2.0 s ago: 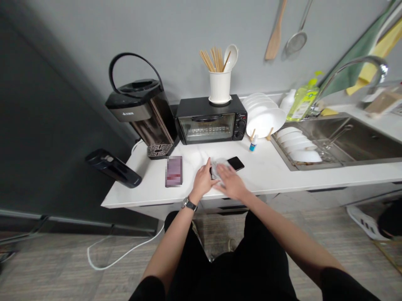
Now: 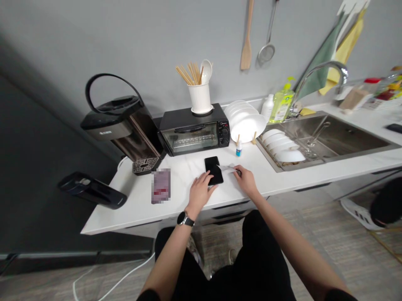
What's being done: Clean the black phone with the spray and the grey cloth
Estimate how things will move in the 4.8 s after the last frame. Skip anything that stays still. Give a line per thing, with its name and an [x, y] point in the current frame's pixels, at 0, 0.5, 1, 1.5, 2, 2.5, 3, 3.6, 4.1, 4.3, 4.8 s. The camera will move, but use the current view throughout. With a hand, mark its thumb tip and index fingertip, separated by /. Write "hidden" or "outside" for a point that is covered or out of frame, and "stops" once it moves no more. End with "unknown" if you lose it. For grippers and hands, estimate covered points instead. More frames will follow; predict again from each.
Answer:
grey cloth: [229, 171] [221, 182] [214, 194] [209, 189] [206, 177] [210, 193] [210, 185] [210, 190] stops
left hand: [215, 185]/[214, 177] [218, 185]/[221, 180] [210, 195]/[213, 188] [204, 192]/[203, 189] [195, 178]/[196, 176] [199, 201]/[201, 193] [198, 187]/[200, 178] [210, 212]/[211, 192] [211, 213]/[212, 194] [210, 212]/[210, 191] [208, 178]/[211, 171]
right hand: [234, 172]/[231, 170] [220, 184]/[220, 178] [218, 182]/[222, 192] [214, 185]/[217, 189] [215, 175]/[213, 174] [222, 194]/[220, 188] [220, 182]/[220, 174] [215, 199]/[212, 186] [206, 185]/[204, 178] [218, 175]/[216, 172] [229, 153]/[233, 150]

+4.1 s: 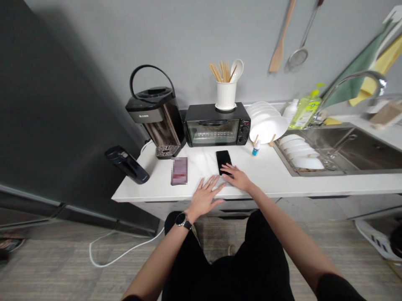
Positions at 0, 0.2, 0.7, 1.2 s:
small white and blue spray bottle: [256, 149] [256, 149] [252, 147] [237, 152]
left hand: [223, 201]/[225, 184] [223, 199]/[224, 181] [223, 169]/[226, 164] [221, 183]/[224, 174]
right hand: [221, 175]/[218, 169] [233, 168]/[231, 165] [245, 149]/[249, 148] [236, 171]/[235, 166]

